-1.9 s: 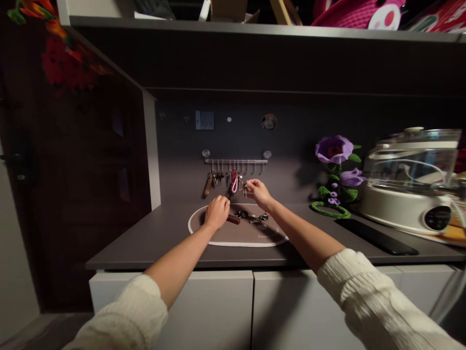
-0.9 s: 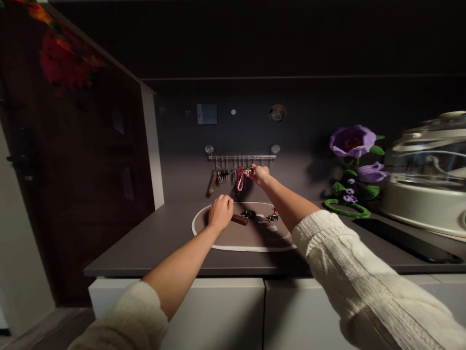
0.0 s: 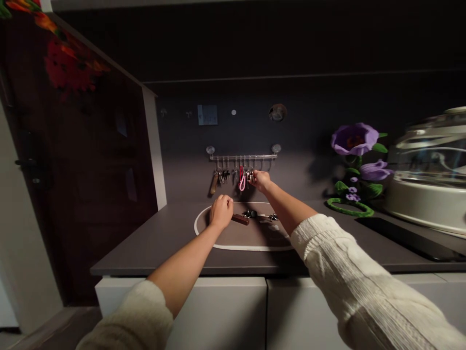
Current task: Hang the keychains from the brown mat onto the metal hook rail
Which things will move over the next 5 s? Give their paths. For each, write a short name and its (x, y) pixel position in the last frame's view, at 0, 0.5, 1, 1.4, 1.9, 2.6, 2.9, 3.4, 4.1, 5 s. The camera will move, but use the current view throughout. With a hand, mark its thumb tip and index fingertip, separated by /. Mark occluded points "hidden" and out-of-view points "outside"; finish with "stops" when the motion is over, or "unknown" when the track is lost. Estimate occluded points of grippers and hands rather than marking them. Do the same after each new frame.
keychain with dark brown leather strap: (244, 218) (244, 218) (244, 218) (243, 218) (239, 207) (226, 199) (226, 198) (225, 198) (237, 205) (249, 189)
left hand: (231, 200)/(232, 203) (227, 200)/(229, 203) (230, 207)/(232, 208) (239, 220)/(241, 217) (237, 202)/(236, 206) (215, 186)/(227, 185) (213, 185)/(231, 185) (213, 186)/(231, 186) (223, 194)/(231, 197) (237, 201)/(238, 201)
right hand: (252, 171)/(253, 172) (256, 177)/(257, 176) (250, 197)/(248, 196) (250, 204)/(248, 202) (249, 204)/(247, 203) (243, 208)/(241, 206) (241, 209)/(238, 207) (240, 207)/(239, 206) (247, 196)/(247, 196) (257, 176)/(257, 176)

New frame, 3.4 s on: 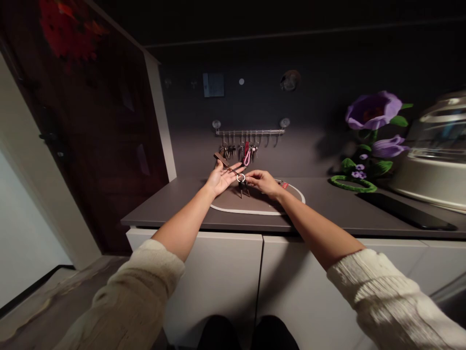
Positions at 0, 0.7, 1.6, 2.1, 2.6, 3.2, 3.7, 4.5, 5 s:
keychain with dark brown leather strap: (231, 170) (241, 177) (254, 163) (260, 161) (266, 156) (264, 156) (262, 156) stops
left hand: (220, 159)/(236, 160) (229, 167)/(237, 170) (242, 173)/(243, 174) (256, 165)/(253, 166) (258, 171)/(258, 174) (256, 171)/(257, 174) (256, 171)/(256, 174) (258, 174)/(260, 175) (266, 182)/(267, 184)
right hand: (244, 178)/(244, 178) (252, 169)/(252, 169) (262, 149)/(262, 150) (262, 145)/(264, 145) (266, 137)/(269, 138) (266, 138)/(267, 138) (265, 142)/(266, 142) (268, 149)/(268, 145) (275, 163)/(275, 160)

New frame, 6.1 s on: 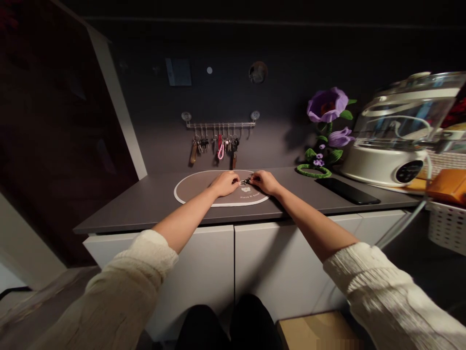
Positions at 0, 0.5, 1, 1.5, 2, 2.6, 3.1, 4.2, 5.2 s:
bunch of metal keys: (246, 182) (245, 178) (243, 176) (245, 175) (243, 176) (243, 179) (243, 176) (242, 141) (242, 146)
left hand: (240, 183)/(240, 184) (238, 178)/(240, 180) (240, 176)/(242, 178) (240, 174)/(242, 175) (240, 171)/(241, 173) (242, 173)/(243, 174) (238, 169)/(240, 172) (234, 168)/(233, 175) (234, 170)/(234, 175)
right hand: (250, 182)/(251, 183) (250, 172)/(252, 174) (249, 169)/(252, 170) (249, 167)/(251, 169) (248, 168)/(251, 169) (246, 171)/(246, 172) (247, 165)/(249, 167) (246, 129)/(246, 132) (245, 139)/(246, 140)

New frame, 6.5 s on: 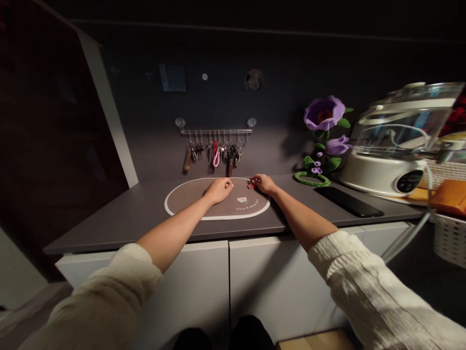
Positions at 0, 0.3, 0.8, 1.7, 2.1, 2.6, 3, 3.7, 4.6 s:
keychain with red tag: (251, 185) (249, 185) (248, 187) (248, 166) (249, 148) (250, 144) (249, 145) (246, 148) (246, 148)
left hand: (232, 185)/(232, 188) (232, 186)/(232, 188) (231, 185)/(232, 187) (231, 183)/(231, 186) (232, 183)/(233, 186) (232, 183)/(233, 186) (232, 183)/(233, 186) (227, 178)/(220, 160) (200, 207)/(179, 172)
right hand: (252, 182)/(249, 181) (249, 182)/(247, 183) (244, 179)/(244, 182) (248, 158)/(250, 161) (252, 141)/(252, 142) (252, 138)/(252, 139) (250, 141)/(249, 140) (246, 156)/(249, 150) (227, 197)/(236, 167)

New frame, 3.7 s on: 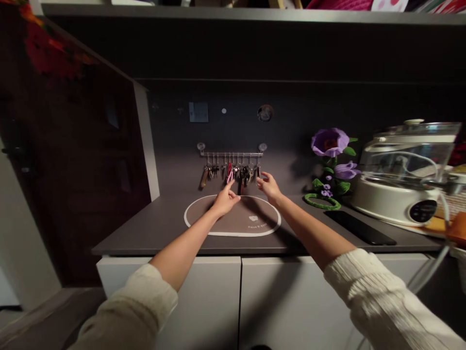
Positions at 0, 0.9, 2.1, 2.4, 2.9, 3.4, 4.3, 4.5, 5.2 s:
keychain with dark brown leather strap: (241, 179) (241, 179) (242, 177) (239, 178) (237, 189) (234, 203) (247, 209) stops
bunch of metal keys: (248, 175) (248, 175) hidden hidden hidden (239, 196) (257, 212) stops
keychain with red tag: (258, 172) (258, 172) (254, 168) (255, 165) (251, 153) (241, 186) (224, 206) stops
keychain with pink loop: (230, 174) (230, 174) (230, 174) (229, 171) (231, 161) (224, 207) (213, 215) stops
keychain with tan strap: (204, 178) (204, 178) (223, 176) (221, 180) (218, 187) (215, 196) (194, 212) stops
dark-headed key set: (213, 171) (213, 171) hidden hidden hidden (215, 188) (203, 207) stops
left hand: (239, 197)/(233, 180) (217, 224)/(199, 191) (217, 163)/(227, 168) (217, 160)/(230, 162) (217, 150)/(225, 148) (213, 184)/(217, 186) (211, 194)/(210, 189) (211, 182)/(204, 197) (195, 192)/(196, 214)
right hand: (257, 178)/(260, 172) (240, 217)/(248, 189) (247, 164)/(248, 164) (253, 163)/(253, 164) (250, 152)/(247, 152) (237, 184)/(235, 185) (231, 199)/(229, 198) (227, 183)/(227, 202) (243, 191)/(243, 213)

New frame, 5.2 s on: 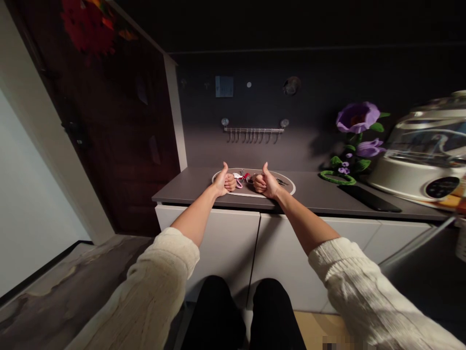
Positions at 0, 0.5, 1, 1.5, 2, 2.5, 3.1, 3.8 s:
left hand: (224, 161)/(225, 179) (237, 159)/(234, 166) (230, 168)/(230, 169) (230, 177)/(229, 177) (228, 175)/(228, 177) (227, 167)/(228, 169) (227, 161)/(226, 161) (230, 159)/(229, 161)
right hand: (265, 163)/(264, 181) (245, 155)/(244, 166) (236, 166)/(234, 166) (236, 171)/(233, 172) (235, 172)/(232, 172) (235, 171)/(232, 171) (232, 165)/(230, 164) (232, 160)/(233, 161)

